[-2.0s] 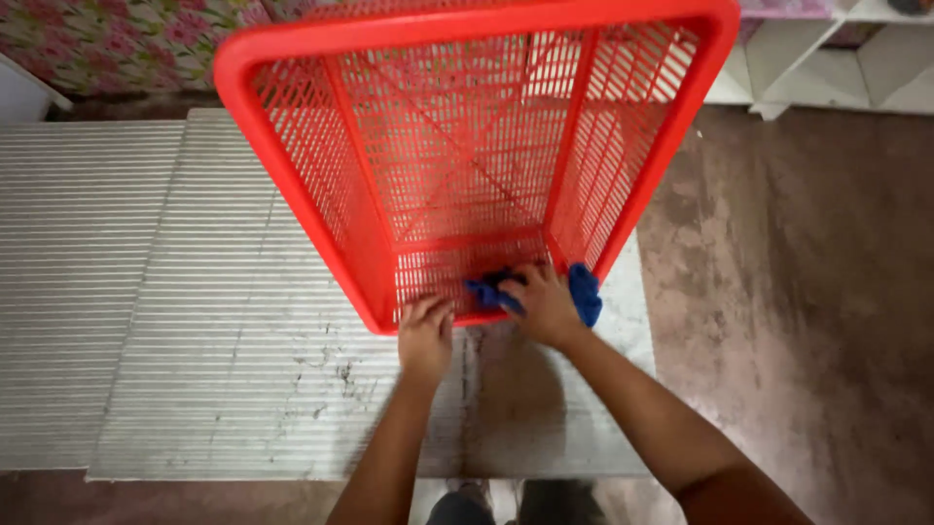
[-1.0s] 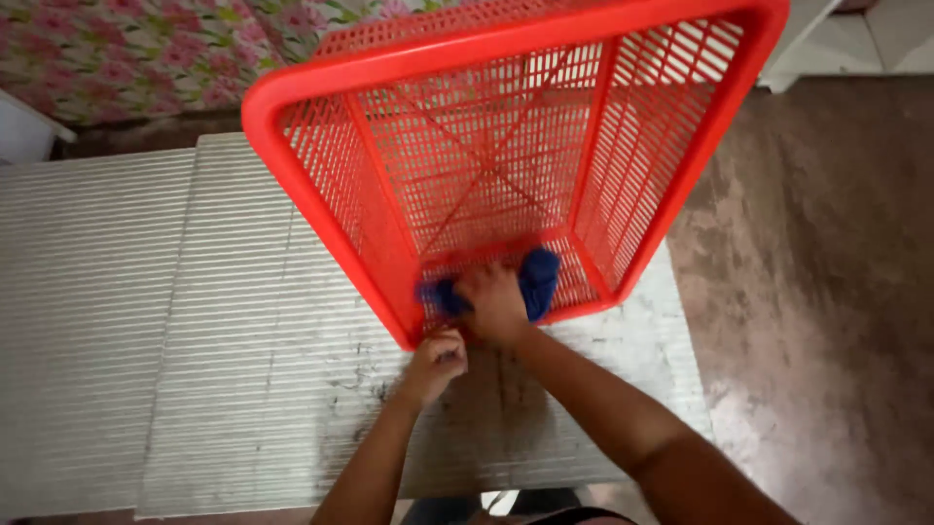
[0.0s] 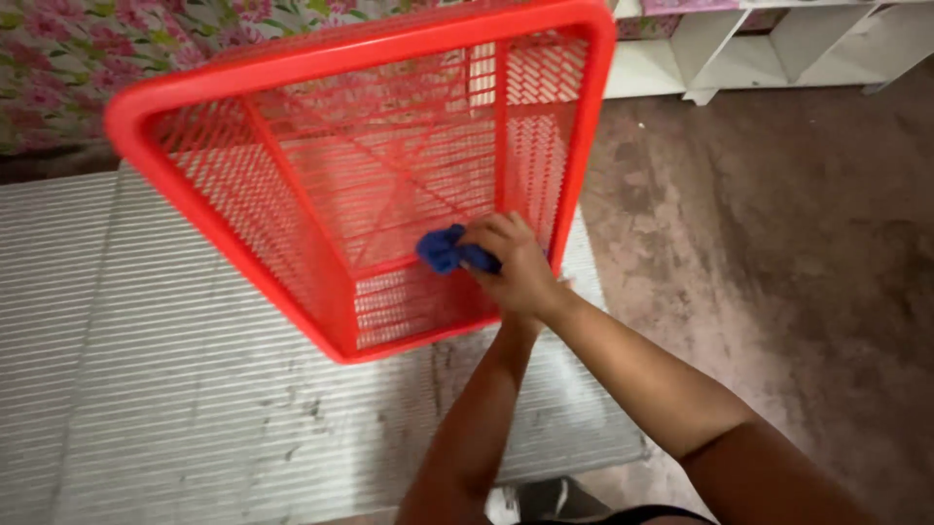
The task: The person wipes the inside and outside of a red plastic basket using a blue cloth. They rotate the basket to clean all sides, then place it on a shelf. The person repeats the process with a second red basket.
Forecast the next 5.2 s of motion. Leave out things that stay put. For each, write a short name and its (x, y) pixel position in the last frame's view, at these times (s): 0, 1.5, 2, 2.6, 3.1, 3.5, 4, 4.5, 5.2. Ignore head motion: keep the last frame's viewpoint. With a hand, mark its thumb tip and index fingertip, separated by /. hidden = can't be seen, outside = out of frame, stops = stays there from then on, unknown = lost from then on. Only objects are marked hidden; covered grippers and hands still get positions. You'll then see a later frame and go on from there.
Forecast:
red plastic basket: (394, 182) (406, 267) (438, 266) (444, 277) (461, 277) (449, 272) (452, 280) (457, 272) (446, 276)
blue cloth: (452, 251) (482, 146) (428, 213) (494, 265) (417, 248) (490, 258) (493, 214) (463, 227) (449, 223)
left hand: (532, 312)/(506, 286) (385, 354)/(355, 316) (374, 278)/(366, 241) (412, 286)/(414, 220) (410, 295)/(401, 223) (400, 287)/(393, 214) (376, 239)/(382, 213) (370, 192)/(367, 186) (354, 198)/(348, 219)
right hand: (465, 268)/(460, 242) (490, 112)/(499, 106) (421, 194)/(434, 175) (501, 218)/(517, 196) (428, 224)/(437, 211) (502, 217)/(515, 210) (481, 237)/(499, 216) (467, 240)/(462, 221) (442, 232)/(435, 224)

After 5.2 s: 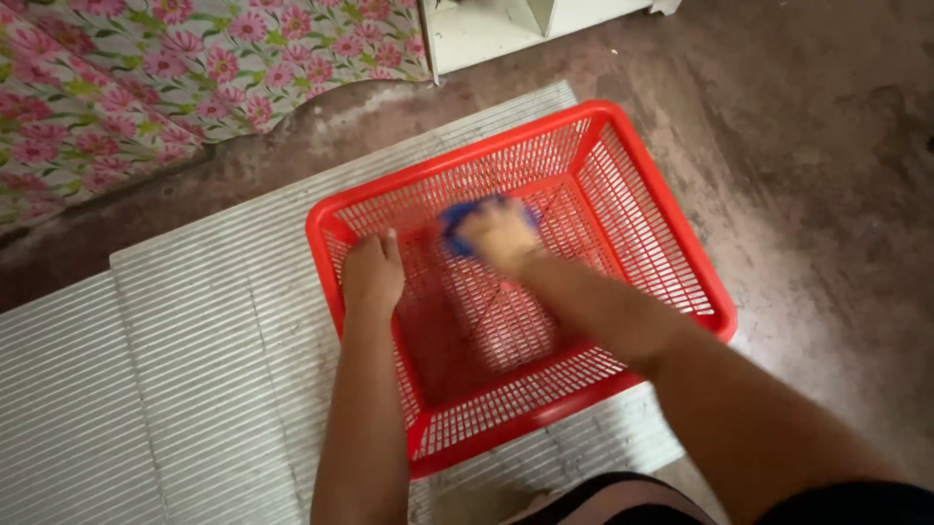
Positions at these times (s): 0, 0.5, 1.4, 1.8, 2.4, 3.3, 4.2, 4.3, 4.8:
red plastic basket: (511, 289) (514, 293) (514, 294) (502, 290) (494, 295) (505, 295) (496, 300) (499, 303) (503, 305)
blue cloth: (482, 226) (443, 250) (492, 239) (561, 219) (583, 363) (454, 408) (456, 382) (472, 342) (432, 336)
left hand: (397, 234)/(390, 255) (408, 230)/(396, 245) (484, 309)/(452, 242) (501, 305)/(448, 241) (498, 303)/(441, 242) (467, 274)/(440, 266) (470, 260)/(435, 257) (444, 261)/(414, 266) (436, 257)/(408, 261)
right hand: (478, 238)/(467, 230) (419, 279)/(413, 268) (487, 259)/(475, 243) (553, 242)/(564, 204) (552, 375)/(565, 356) (420, 422)/(420, 402) (439, 399)/(431, 390) (472, 373)/(445, 358) (404, 371)/(381, 343)

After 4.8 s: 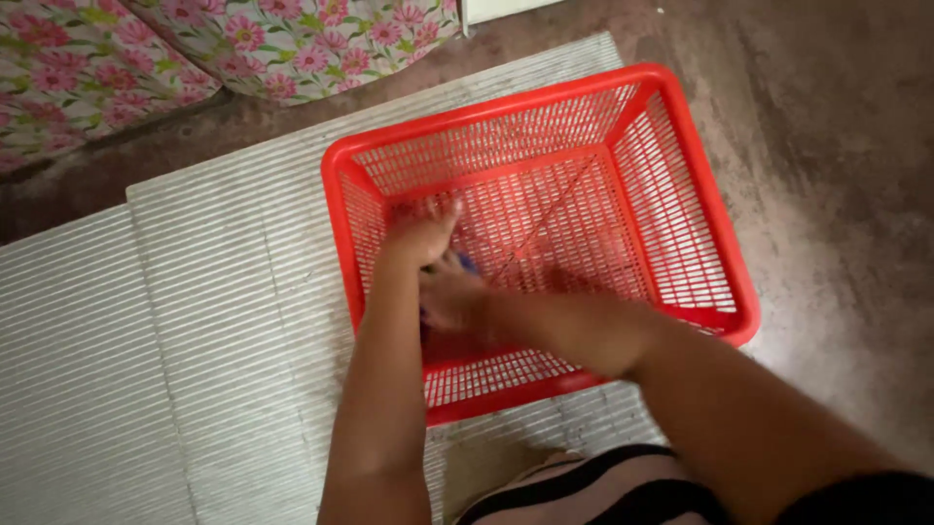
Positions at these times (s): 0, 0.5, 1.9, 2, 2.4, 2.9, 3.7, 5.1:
red plastic basket: (528, 248) (521, 229) (528, 238) (530, 239) (526, 243) (533, 250) (537, 260) (532, 231)
blue cloth: (452, 280) (586, 213) (597, 229) (538, 229) (560, 182) (465, 210) (447, 344) (588, 275)
left hand: (462, 194)/(432, 201) (459, 257)/(446, 215) (473, 218)/(453, 221) (474, 215)/(452, 223) (463, 207)/(432, 229) (445, 211)/(415, 224) (449, 193)/(412, 146) (568, 296)/(574, 257)
right hand: (424, 314)/(402, 285) (573, 254)/(578, 232) (576, 259)/(572, 229) (529, 262)/(520, 248) (554, 199)/(552, 179) (461, 230)/(453, 220) (449, 371)/(429, 365) (602, 237)/(595, 237)

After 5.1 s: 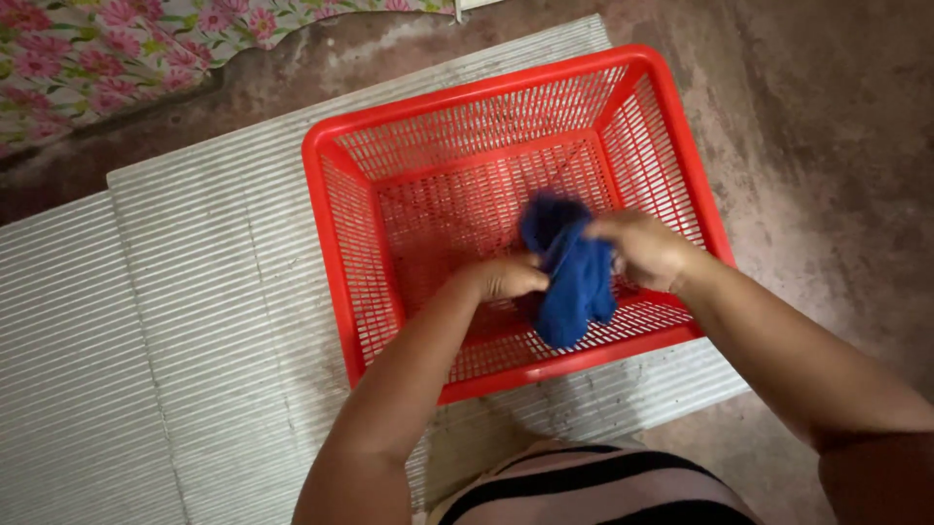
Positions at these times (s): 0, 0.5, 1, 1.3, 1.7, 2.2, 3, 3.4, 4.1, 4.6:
red plastic basket: (514, 226) (511, 218) (520, 224) (515, 225) (523, 227) (526, 228) (517, 229) (532, 244) (525, 242) (524, 234)
blue cloth: (569, 271) (544, 221) (526, 208) (534, 225) (498, 206) (565, 217) (582, 211) (508, 206) (472, 262) (474, 270)
left hand: (550, 292)/(556, 253) (443, 241)/(419, 178) (436, 256)/(416, 183) (442, 257)/(416, 182) (433, 263)/(418, 190) (457, 259)/(424, 185) (456, 257)/(415, 185) (421, 245)/(418, 226) (397, 197)/(378, 155) (411, 196)/(379, 147)
right hand: (585, 233)/(577, 233) (542, 163)/(546, 144) (462, 189)/(449, 173) (500, 194)/(490, 162) (442, 209)/(424, 183) (523, 175)/(512, 155) (582, 158)/(581, 146) (435, 204)/(434, 206) (426, 328)/(409, 331) (421, 370)/(416, 357)

